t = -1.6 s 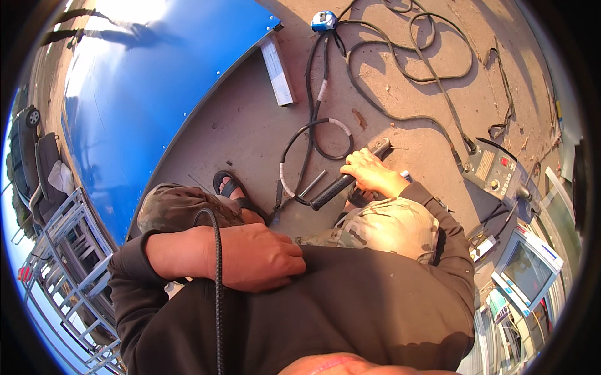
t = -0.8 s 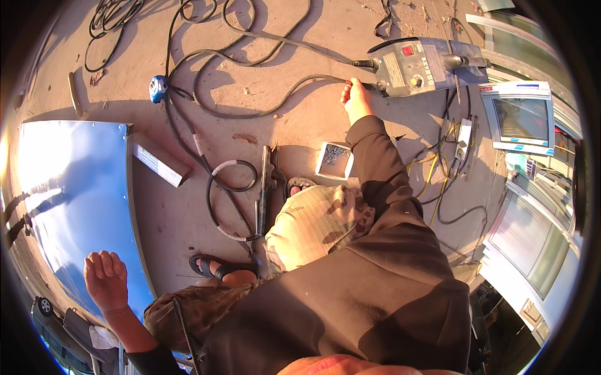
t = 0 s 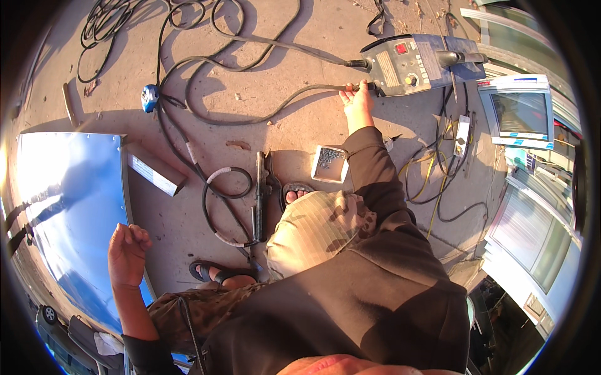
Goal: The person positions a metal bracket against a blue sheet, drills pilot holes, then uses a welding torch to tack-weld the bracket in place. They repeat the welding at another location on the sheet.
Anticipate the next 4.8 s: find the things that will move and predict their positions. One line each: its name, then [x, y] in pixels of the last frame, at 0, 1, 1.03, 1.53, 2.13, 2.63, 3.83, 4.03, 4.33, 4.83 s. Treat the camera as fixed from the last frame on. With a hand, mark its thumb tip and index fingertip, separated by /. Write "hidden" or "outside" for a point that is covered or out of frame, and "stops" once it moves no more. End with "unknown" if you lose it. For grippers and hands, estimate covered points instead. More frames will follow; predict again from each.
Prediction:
black welding ground cable: [346, 88] [350, 91] [351, 91] [353, 95] [355, 95] [347, 91] [311, 92] stops
left hand: [118, 224]/[127, 242] [128, 208]/[136, 226] [129, 207]/[136, 225] [129, 208]/[136, 226] [137, 199]/[141, 217] [154, 179]/[157, 196] [132, 167]/[140, 176] [135, 168]/[143, 175] [143, 167]/[152, 174] [149, 175]/[156, 182]
right hand: [362, 79]/[355, 84] [363, 80]/[360, 86] [362, 79]/[359, 86] [369, 83]/[363, 86] [365, 83]/[361, 86] [370, 86]/[361, 84] [374, 96]/[373, 93] [439, 81]/[443, 78] [402, 46]/[408, 33] [406, 46]/[406, 29]

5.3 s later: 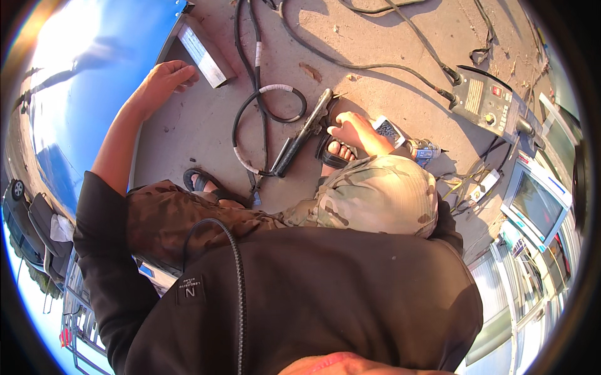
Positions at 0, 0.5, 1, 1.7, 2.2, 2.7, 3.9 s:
black welding electrode holder: [306, 133] [336, 103] [333, 11] [540, 58] hidden outside hidden
black welding ground cable: [385, 66] [385, 66] [385, 66] [385, 66] [250, 68] [241, 69] [236, 93]
left hand: [192, 67]/[193, 79] [257, 133]/[253, 126] [339, 82]/[333, 80] [275, 64]/[271, 48] [266, 76]/[269, 63] [255, 1]/outside [232, 97]/[227, 97]
right hand: [332, 126]/[339, 127] [359, 101]/[367, 104] [391, 34]/[367, 30] [508, 53]/[510, 57] [526, 44]/[513, 33] [379, 27]/[373, 24] unknown

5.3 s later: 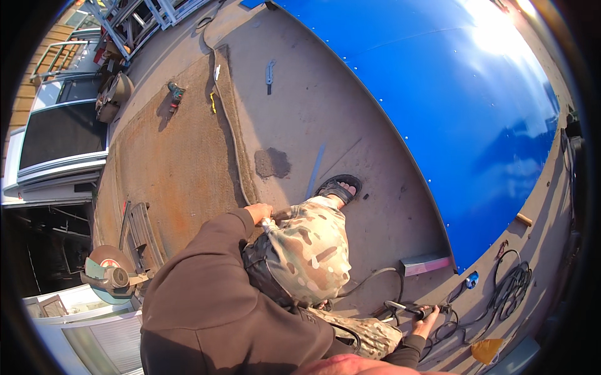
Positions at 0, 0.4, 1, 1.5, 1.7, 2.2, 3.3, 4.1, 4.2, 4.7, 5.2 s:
black welding electrode holder: [420, 310] [408, 329] [352, 367] [298, 83] [279, 58] [259, 33] [219, 63] [226, 70] [226, 59] [206, 22] [155, 17]
metal welding ground clamp: hidden hidden outside outside outside outside [252, 7] [257, 6] stops
black welding ground cable: [254, 206] [244, 201] [216, 58] stops
left hand: [269, 222]/[270, 211] [269, 194]/[269, 188] [162, 186]/[166, 195] [154, 89]/[156, 94] [162, 68]/[163, 71] [205, 20]/[205, 16] [242, 18]/[249, 12] [246, 17]/[254, 8] [244, 18]/[253, 7] [201, 7]/[210, 7] outside
right hand: [437, 304]/[431, 306] [414, 323]/[405, 324] [347, 358]/[332, 364] [266, 101]/[258, 113] [248, 73]/[239, 84] [242, 42]/[232, 48] [192, 67]/[186, 72] [199, 69]/[193, 76] [200, 61]/[192, 66] [182, 22]/[179, 27] [150, 9]/[151, 12]

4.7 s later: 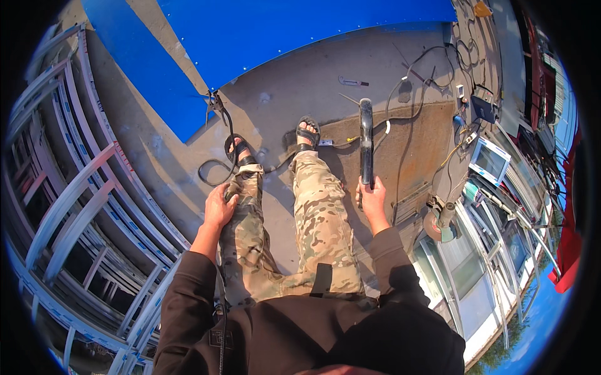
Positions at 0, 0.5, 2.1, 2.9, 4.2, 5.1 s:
black welding electrode holder: [366, 142] [353, 263] [248, 125] [246, 127] [242, 113] [265, 137]
left hand: [235, 196]/[226, 183] [233, 234]/[230, 221] [222, 170]/[216, 166] [219, 221]/[245, 207] [218, 192]/[210, 185] [237, 198]/[238, 197]
right hand: [360, 178]/[361, 181] [307, 264]/[300, 261] [250, 101]/[239, 100] [247, 103]/[240, 102] [241, 93]/[245, 88] [267, 114]/[266, 114]

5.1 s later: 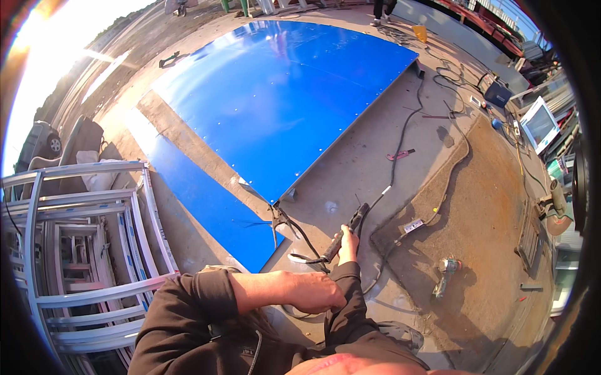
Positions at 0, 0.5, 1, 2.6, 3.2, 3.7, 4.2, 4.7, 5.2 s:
dark aviator sunglasses: hidden hidden hidden hidden [428, 151] [347, 241] [351, 242] [372, 257] [371, 232]
left hand: [329, 307]/[330, 307] [330, 305]/[332, 301] [329, 325]/[328, 319] [329, 300]/[339, 293] [336, 216]/[345, 202] [335, 229]/[339, 216] [339, 203]/[338, 200] [358, 233]/[359, 224] [341, 200]/[339, 205]
right hand: [343, 225]/[342, 228] [343, 235]/[353, 233] [379, 227]/[381, 221] [484, 125]/[485, 127] [441, 156]/[442, 161] [362, 224]/[360, 238] [360, 233]/[362, 234] [368, 224]/[364, 222] [456, 219]/[423, 240]

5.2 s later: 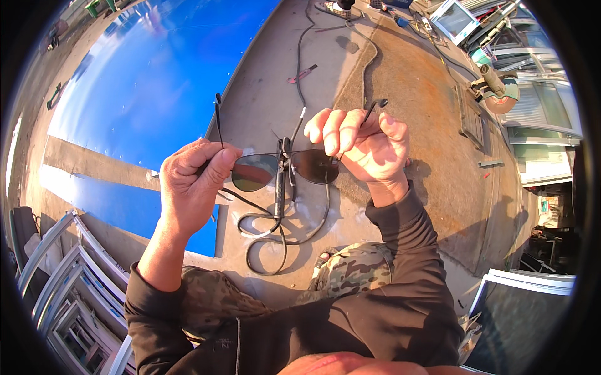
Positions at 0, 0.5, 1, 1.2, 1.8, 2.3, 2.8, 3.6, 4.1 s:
black welding electrode holder: [283, 176] [283, 176] [283, 176] [283, 176] [280, 173] [262, 148] [249, 147] [220, 165] [214, 165]
dark aviator sunglasses: [285, 169] [291, 223] hidden hidden hidden hidden hidden hidden hidden
left hand: [232, 148]/[237, 154] [159, 232]/[168, 262] [145, 271]/[177, 291] [133, 187]/[167, 224] [287, 235]/[286, 229] [266, 186]/[257, 169] [240, 152]/[240, 155] [269, 251]/[256, 252] [272, 254]/[259, 254]
right hand: [388, 116]/[354, 154] [462, 240]/[443, 213] [480, 159]/[455, 135] [293, 121]/[294, 126] [278, 182]/[283, 188] [251, 152]/[255, 158] [254, 150]/[247, 148] [218, 148]/[219, 157] [212, 149]/[215, 155]

